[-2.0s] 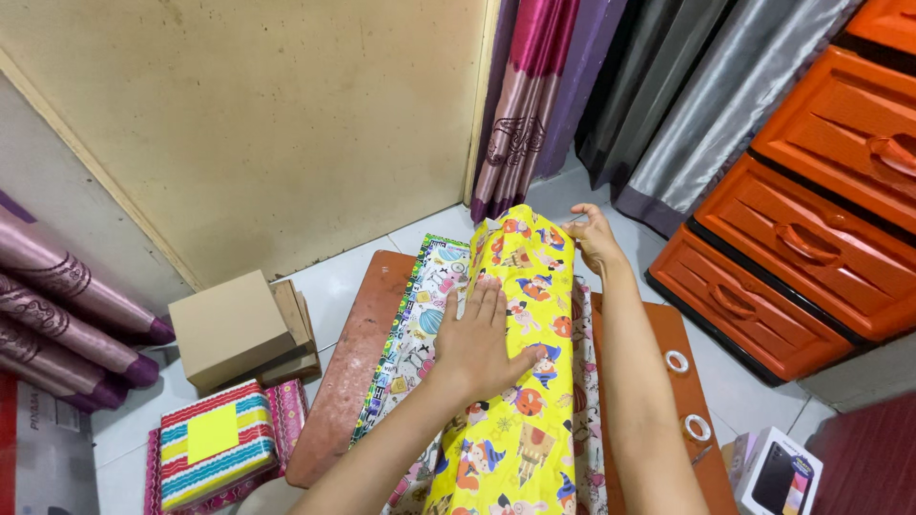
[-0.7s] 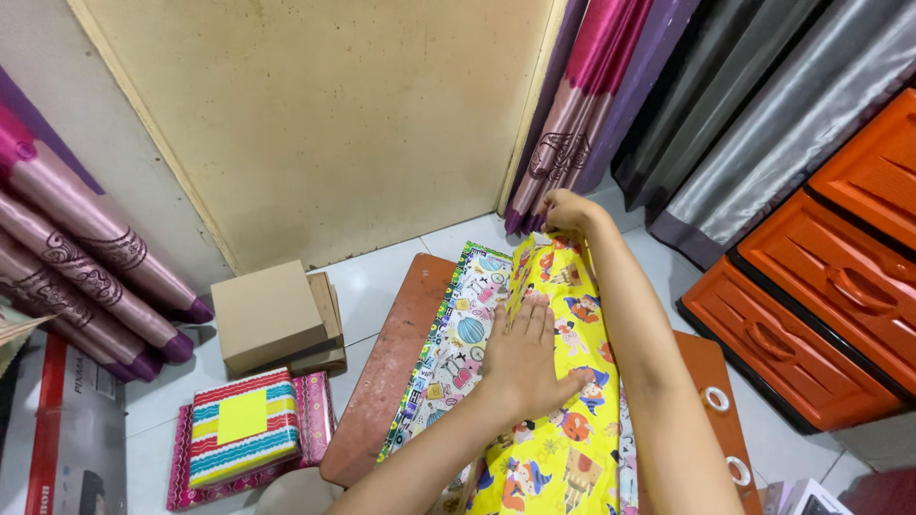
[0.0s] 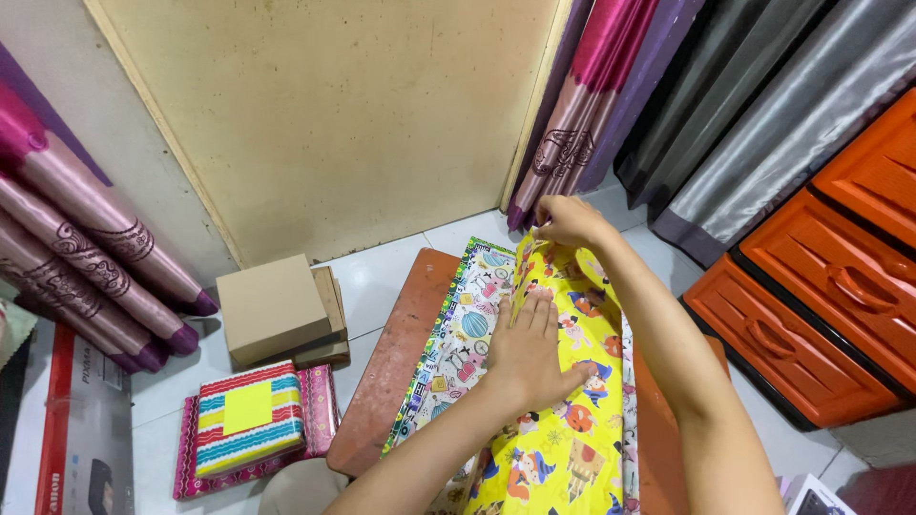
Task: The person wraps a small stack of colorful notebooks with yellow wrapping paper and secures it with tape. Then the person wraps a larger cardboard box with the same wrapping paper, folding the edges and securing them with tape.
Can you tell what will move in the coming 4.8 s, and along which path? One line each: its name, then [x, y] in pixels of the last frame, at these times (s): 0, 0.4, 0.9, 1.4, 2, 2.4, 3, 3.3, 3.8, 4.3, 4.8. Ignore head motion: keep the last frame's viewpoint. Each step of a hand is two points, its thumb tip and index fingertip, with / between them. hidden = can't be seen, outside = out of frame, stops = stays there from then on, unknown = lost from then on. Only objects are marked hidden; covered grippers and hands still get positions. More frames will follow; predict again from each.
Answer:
left hand: [591, 369]/[547, 301] [591, 369]/[547, 300] [591, 368]/[547, 299] [592, 369]/[548, 300] [592, 370]/[548, 301] [593, 371]/[549, 301] [594, 368]/[549, 300] [592, 366]/[547, 300] [591, 364]/[548, 295] [573, 346]/[551, 296] [553, 312]/[527, 271]
right hand: [538, 235]/[546, 221] [538, 246]/[534, 225] [540, 224]/[524, 211] [542, 230]/[535, 229] [549, 212]/[549, 204] [537, 210]/[564, 181] [541, 221]/[545, 200] [542, 194]/[548, 172] [566, 301]/[570, 258] [580, 438]/[582, 378] [568, 341]/[564, 318]

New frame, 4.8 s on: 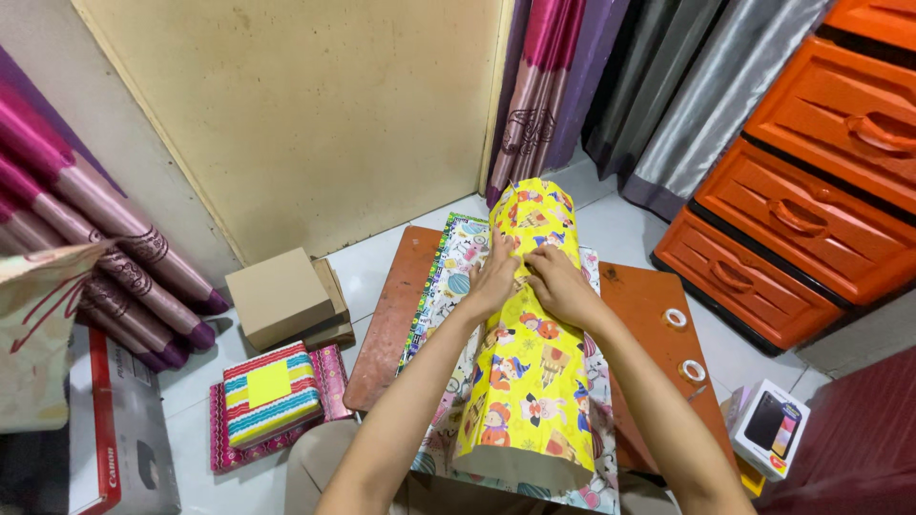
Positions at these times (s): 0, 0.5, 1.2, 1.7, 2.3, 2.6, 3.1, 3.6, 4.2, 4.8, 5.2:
left hand: [516, 256]/[491, 228] [511, 245]/[489, 225] [498, 278]/[482, 241] [509, 326]/[481, 282] [507, 471]/[477, 370] [481, 435]/[488, 411] [496, 475]/[509, 466] [518, 265]/[522, 242] [535, 225]/[558, 221] [548, 233]/[573, 237] [553, 235]/[577, 242]
right hand: [529, 277]/[524, 259] [521, 287]/[515, 265] [523, 293]/[509, 276] [506, 310]/[500, 276] [503, 321]/[495, 279] [503, 320]/[494, 278] [504, 319]/[496, 277] [505, 323]/[508, 296] [508, 319]/[509, 295] [619, 309]/[617, 312] [700, 379]/[717, 365]

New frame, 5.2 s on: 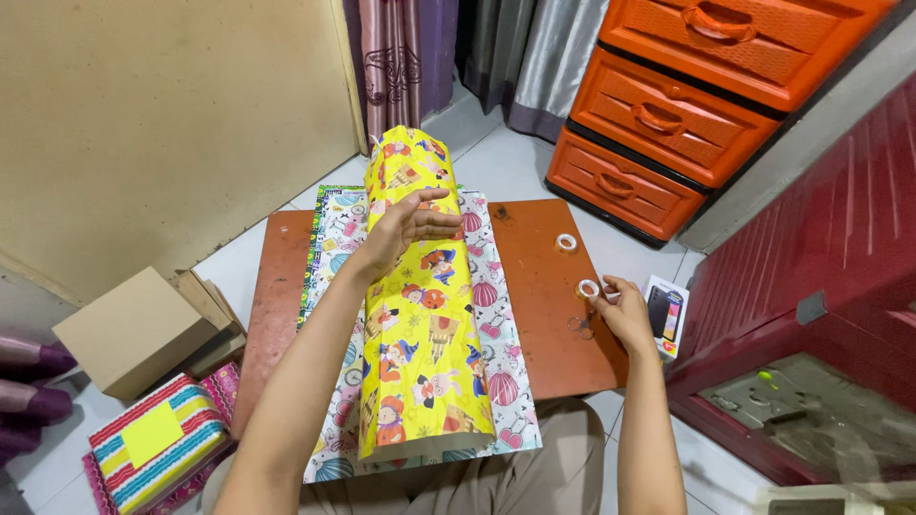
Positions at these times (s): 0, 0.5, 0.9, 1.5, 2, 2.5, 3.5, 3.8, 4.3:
small white tape roll: [588, 289] [588, 288] [578, 287] [490, 237] [445, 234] [440, 228] stops
left hand: [416, 194]/[448, 195] [412, 197]/[444, 200] [416, 199]/[446, 201] [431, 208]/[449, 209] [448, 233]/[456, 220] [441, 228]/[457, 211] [443, 223]/[449, 212] [446, 226]/[453, 214] [448, 229]/[450, 215]
right hand: [595, 298]/[608, 280] [581, 299]/[607, 282] [567, 301]/[582, 281] [486, 258]/[490, 224] [461, 252]/[455, 212] [476, 230]/[470, 220] [456, 213]/[448, 198] [455, 210]/[448, 205] [457, 211]/[455, 209]

